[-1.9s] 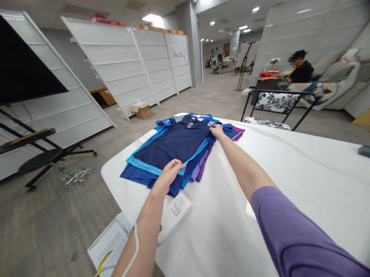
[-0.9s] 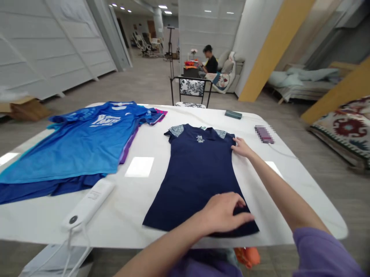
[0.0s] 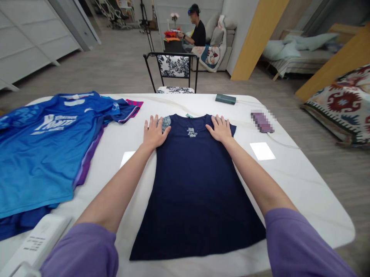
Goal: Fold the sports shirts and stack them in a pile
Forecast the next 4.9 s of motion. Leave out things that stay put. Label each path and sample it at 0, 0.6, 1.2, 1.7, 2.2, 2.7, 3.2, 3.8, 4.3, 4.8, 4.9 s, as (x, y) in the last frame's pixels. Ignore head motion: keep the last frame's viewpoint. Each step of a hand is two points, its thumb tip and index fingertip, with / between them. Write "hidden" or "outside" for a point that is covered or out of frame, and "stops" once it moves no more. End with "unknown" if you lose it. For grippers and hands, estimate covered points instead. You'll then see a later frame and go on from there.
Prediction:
navy T-shirt with patterned shoulders: (195, 185) (194, 187) (179, 198) (176, 192) (210, 189) (210, 189) (205, 190) (200, 186) (197, 189) (186, 198) (188, 191)
left hand: (169, 127)/(161, 119) (167, 234)/(159, 204) (137, 257)/(134, 261) (143, 259)/(139, 264) outside/(211, 259) (200, 247)/(199, 217) (182, 262)/(185, 230) outside/(255, 258) (243, 274)/(247, 266) outside/(202, 261) (186, 276)/(192, 266)
right hand: (207, 124)/(214, 115) (225, 226)/(229, 192) (136, 138)/(144, 133) (145, 119)/(148, 119) (201, 113)/(202, 116) (176, 131)/(179, 120) (219, 124)/(226, 119) (228, 128)/(227, 122) (221, 126)/(221, 128) unknown

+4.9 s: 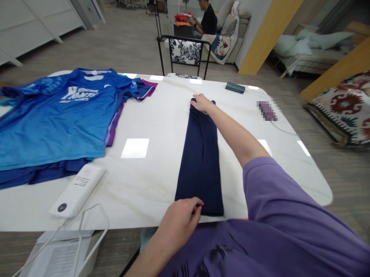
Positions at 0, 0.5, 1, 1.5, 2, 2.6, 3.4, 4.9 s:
navy T-shirt with patterned shoulders: (201, 158) (200, 159) (204, 165) (209, 201) (209, 163) (202, 154) (202, 146) (285, 146)
left hand: (202, 209)/(206, 205) (210, 224)/(213, 193) (181, 227)/(188, 205) (181, 269)/(193, 263) (193, 139)/(193, 136) (205, 144)/(203, 131) (217, 177)/(216, 177) (170, 147)/(166, 141)
right hand: (190, 103)/(193, 98) (195, 118)/(198, 108) (222, 231)/(216, 206) (240, 257)/(230, 257) (231, 143)/(230, 144) (205, 140)/(203, 128) (211, 127)/(214, 123) (242, 124)/(243, 119)

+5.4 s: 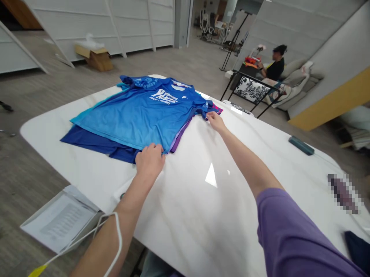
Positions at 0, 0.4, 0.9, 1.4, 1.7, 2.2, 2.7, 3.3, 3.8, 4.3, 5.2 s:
blue Yantai Marathon T-shirt: (147, 115) (147, 115) (193, 154) (227, 184) (249, 203) (249, 201) (237, 211) (238, 206) (251, 206) (254, 211) (235, 209)
left hand: (163, 154)/(161, 152) (162, 148)/(162, 150) (238, 227)/(241, 230) outside/(302, 250) (237, 224)/(245, 200) (203, 256)/(213, 226) (242, 143)/(238, 135) (245, 140)/(237, 129) (238, 210)/(238, 185) (203, 262)/(211, 233) (201, 255)/(197, 254)
right hand: (207, 116)/(206, 116) (208, 102)/(209, 101) (256, 126)/(256, 123) unknown

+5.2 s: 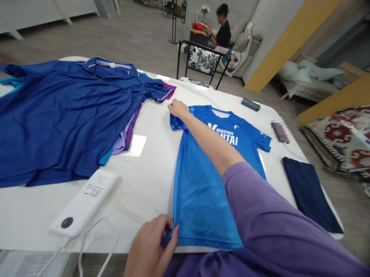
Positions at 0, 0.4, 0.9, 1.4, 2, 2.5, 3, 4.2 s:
blue Yantai Marathon T-shirt: (208, 177) (232, 180) (241, 183) (234, 180) (233, 174) (242, 176) (246, 185) (230, 177)
left hand: (177, 231)/(173, 232) (220, 237)/(225, 239) (233, 224)/(237, 207) (220, 218)/(227, 192) (222, 223)/(223, 192) (243, 244)/(244, 215) (279, 138)/(271, 135) (227, 115)/(223, 112)
right hand: (169, 105)/(171, 105) (221, 103)/(220, 102) (234, 122)/(231, 119) (207, 107)/(210, 109) (210, 105)/(211, 102) (271, 188)/(267, 177) (289, 231)/(290, 238) (251, 247)/(242, 228)

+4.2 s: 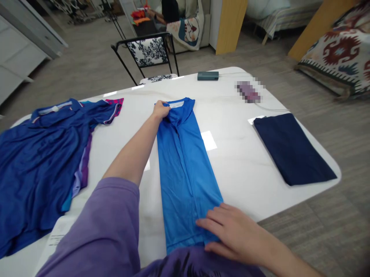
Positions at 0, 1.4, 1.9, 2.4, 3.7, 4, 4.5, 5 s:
blue Yantai Marathon T-shirt: (185, 173) (181, 161) (176, 165) (181, 206) (176, 158) (174, 159) (178, 160) hidden
left hand: (173, 105)/(169, 104) (168, 113)/(167, 107) (175, 128)/(172, 115) (179, 268)/(182, 244) (159, 124)/(158, 122) (174, 141)/(172, 130) (163, 132)/(158, 130) (232, 184)/(197, 115)
right hand: (205, 245)/(197, 226) (188, 99)/(188, 93) (189, 144)/(187, 127) (229, 252)/(217, 224) (194, 119)/(194, 114) (183, 137)/(183, 126) (193, 125)/(195, 121) outside/(350, 109)

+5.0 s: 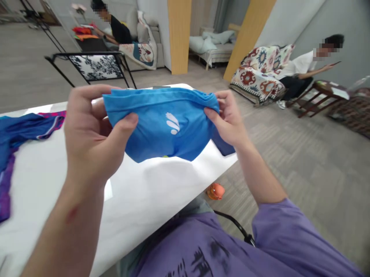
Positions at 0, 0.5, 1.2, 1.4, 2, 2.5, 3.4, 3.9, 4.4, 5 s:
blue Yantai Marathon T-shirt: (168, 125) (231, 130) (224, 137) (221, 133) stops
royal blue polo shirt: (17, 135) (17, 135) (17, 135) (17, 135) outside outside (109, 179) (113, 178) (122, 178) (129, 175)
left hand: (137, 117)/(119, 93) (208, 104)/(202, 97) (209, 153)/(206, 139) (128, 159)/(121, 149) outside outside (137, 215)/(131, 202) outside outside (54, 173)/(52, 162)
right hand: (203, 107)/(205, 97) (235, 96)/(239, 91) (210, 120)/(210, 112) (178, 126)/(176, 120) (28, 147)/(29, 144) (34, 114)/(39, 115) (160, 145)/(159, 132) (196, 202)/(192, 199) (219, 189)/(213, 188) (162, 131)/(164, 122)

